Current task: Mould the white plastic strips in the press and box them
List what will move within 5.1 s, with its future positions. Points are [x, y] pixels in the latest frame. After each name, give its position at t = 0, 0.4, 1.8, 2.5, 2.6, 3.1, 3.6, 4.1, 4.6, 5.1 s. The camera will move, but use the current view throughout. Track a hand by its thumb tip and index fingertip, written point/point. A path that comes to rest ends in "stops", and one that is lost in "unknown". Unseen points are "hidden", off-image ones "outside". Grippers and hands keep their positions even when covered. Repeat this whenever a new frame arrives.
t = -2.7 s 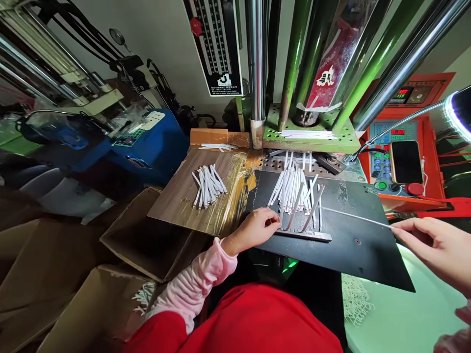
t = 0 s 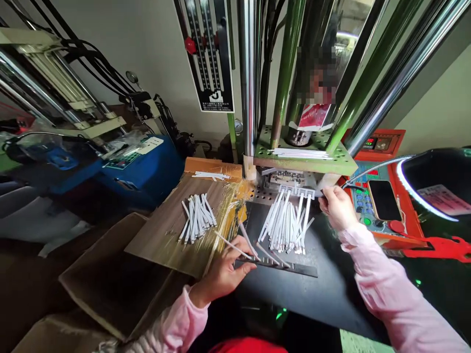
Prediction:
slotted metal jig bar: [280, 266] [274, 246] hidden [287, 176] [287, 174] [287, 173] [287, 173] hidden hidden hidden
slotted metal jig bar: hidden [292, 268] [294, 266] [294, 266] [294, 266] [294, 266] [294, 266] [294, 266] [293, 267] [285, 283]
bunch of moulded white strips: hidden [300, 327] [294, 290] [294, 290] [294, 290] [294, 290] [294, 290] [294, 290] [304, 319] [298, 255]
white plastic runner scrap: hidden [295, 277] [294, 274] [294, 274] [294, 274] [294, 274] [294, 274] [294, 274] [296, 275] [284, 273]
white plastic strip: [233, 245] [238, 224] hidden [275, 190] [275, 190] [277, 200] stops
white plastic strip: [248, 241] [254, 219] hidden [281, 190] [281, 189] [283, 200] stops
white plastic strip: [267, 254] [284, 233] hidden [290, 191] [290, 191] [293, 202] stops
white plastic strip: [280, 259] [299, 231] hidden [296, 192] [296, 192] [298, 203] stops
left hand: [254, 262]/[254, 259] [251, 244]/[253, 241] unknown

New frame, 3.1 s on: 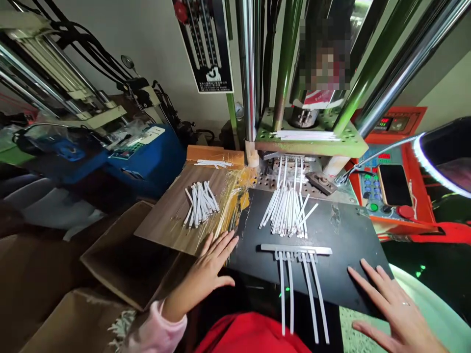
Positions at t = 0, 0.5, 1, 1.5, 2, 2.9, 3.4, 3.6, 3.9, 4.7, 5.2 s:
slotted metal jig bar: [296, 249] [296, 249] [296, 249] [294, 249] [286, 263] [266, 259] [276, 263] stops
bunch of moulded white strips: [302, 298] [302, 298] [302, 298] [303, 297] [299, 240] [233, 208] [200, 199] [202, 201] [202, 201] hidden hidden
white plastic runner scrap: [296, 257] [296, 257] [296, 257] [297, 256] [286, 255] [269, 253] hidden hidden hidden hidden hidden
white plastic strip: hidden hidden hidden hidden hidden hidden hidden hidden [270, 208] [270, 231] [271, 231]
white plastic strip: hidden hidden hidden hidden hidden hidden hidden hidden [302, 214] [299, 223] [296, 229]
left hand: [230, 269]/[241, 236] [220, 262]/[242, 237] [220, 261]/[242, 237] [265, 259]/[268, 244] [297, 273]/[299, 247] [236, 192]/[246, 210] [199, 188]/[187, 181] [251, 215]/[244, 212] [268, 228]/[263, 226] [269, 257]/[268, 261] [269, 252]/[269, 257]
right hand: [357, 304]/[353, 267] [367, 300]/[352, 266] [365, 298]/[350, 266] [334, 273]/[323, 255] [291, 267]/[289, 262] [281, 259]/[279, 258] unknown

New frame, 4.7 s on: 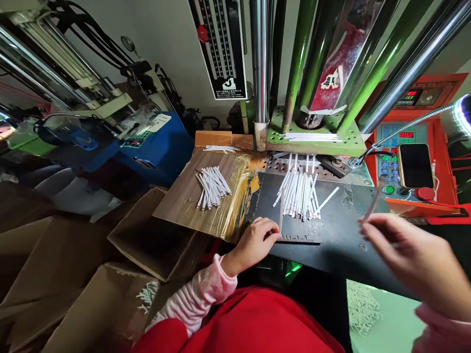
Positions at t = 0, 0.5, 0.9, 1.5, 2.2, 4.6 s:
white plastic strip: [281, 211] [281, 211] [280, 211] [278, 208] [278, 208] [270, 221]
white plastic strip: [310, 203] [307, 209] [307, 203] [294, 210] [294, 210] [292, 226]
white plastic strip: hidden hidden hidden [285, 189] [272, 194] [250, 217]
white plastic strip: hidden hidden [327, 200] [330, 198] [361, 218] [305, 223]
left hand: [280, 235]/[278, 238] [280, 231]/[279, 235] [279, 231]/[278, 235] [275, 204]/[274, 204] [264, 219]/[256, 220] [273, 234]/[270, 232]

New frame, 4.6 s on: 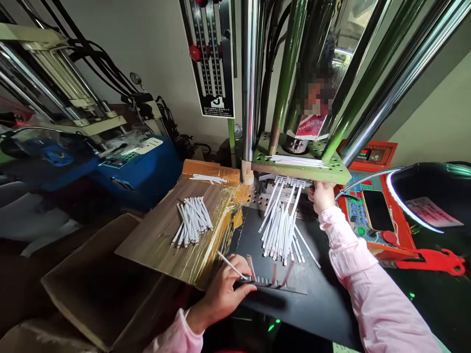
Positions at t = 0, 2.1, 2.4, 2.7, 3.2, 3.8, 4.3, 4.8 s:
slotted metal jig bar: [288, 179] [289, 278] stops
slotted metal jig bar: [272, 285] hidden [283, 182] [283, 183] [288, 182] [288, 182] hidden hidden
white plastic runner scrap: [291, 183] [289, 286] stops
white plastic strip: [269, 201] hidden hidden hidden [279, 335] stops
white plastic strip: [275, 204] hidden hidden hidden [290, 338] stops
white plastic strip: [289, 203] hidden hidden hidden [309, 341] stops
white plastic strip: [297, 203] hidden hidden hidden [320, 341] stops
white plastic strip: [252, 269] hidden [278, 194] [277, 193] [281, 204] stops
white plastic strip: [274, 275] hidden [286, 195] [287, 196] [291, 205] stops
white plastic strip: [230, 266] hidden [269, 193] [271, 194] [275, 205] stops
white plastic strip: [288, 274] hidden [293, 199] [293, 200] [297, 206] stops

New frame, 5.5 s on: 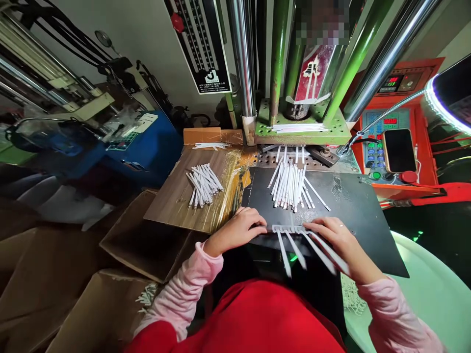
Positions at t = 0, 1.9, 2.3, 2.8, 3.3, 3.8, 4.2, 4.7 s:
slotted metal jig bar: [288, 230] [279, 229] stops
white plastic strip: hidden [274, 176] [269, 176] [263, 201] [270, 200] [277, 208] [274, 203] [274, 203]
white plastic strip: [317, 194] [317, 194] [320, 195] [327, 204] [293, 197] [297, 197] [295, 201] [295, 201]
white plastic strip: hidden hidden hidden [312, 187] [312, 187] [312, 187] [314, 185] [331, 184]
left hand: [268, 232]/[268, 228] [261, 181]/[257, 183] [255, 187]/[257, 189] [268, 228]/[268, 224] [273, 222]/[275, 221] [272, 224]/[279, 224] [276, 200]/[274, 200] [284, 197]/[286, 197]
right hand: [312, 234]/[302, 227] [382, 225]/[377, 220] [333, 209]/[336, 214] [338, 234]/[332, 220] [289, 225]/[288, 224] [293, 226]/[289, 223] [295, 207]/[303, 210] [317, 213]/[321, 220]

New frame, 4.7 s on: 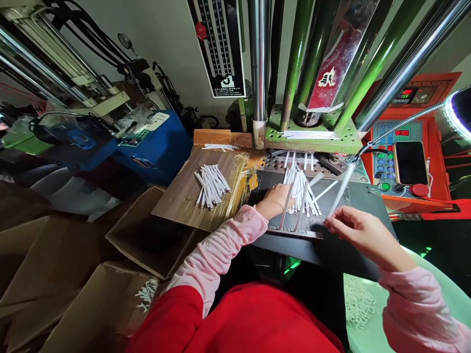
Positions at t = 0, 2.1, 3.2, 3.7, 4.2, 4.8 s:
slotted metal jig bar: [292, 231] [288, 220] [303, 151] [301, 144] [299, 138] [299, 139]
white plastic strip: [294, 160] hidden [294, 256] stops
white plastic strip: [305, 161] hidden [310, 256] stops
white plastic strip: [287, 160] hidden [285, 257] stops
white plastic strip: [312, 162] hidden [318, 256] stops
white plastic strip: [286, 207] [277, 215] [296, 173] [293, 163] [291, 155] [292, 157]
white plastic strip: [302, 207] [297, 219] [312, 177] [305, 164] [300, 155] [302, 158]
white plastic strip: [341, 191] [309, 227] [319, 178] [312, 167] [306, 158] [308, 162]
white plastic strip: [286, 184] [269, 217] [290, 172] [287, 163] [285, 156] [287, 158]
left hand: [291, 202]/[293, 201] [269, 229]/[267, 227] [284, 159]/[288, 153] unknown

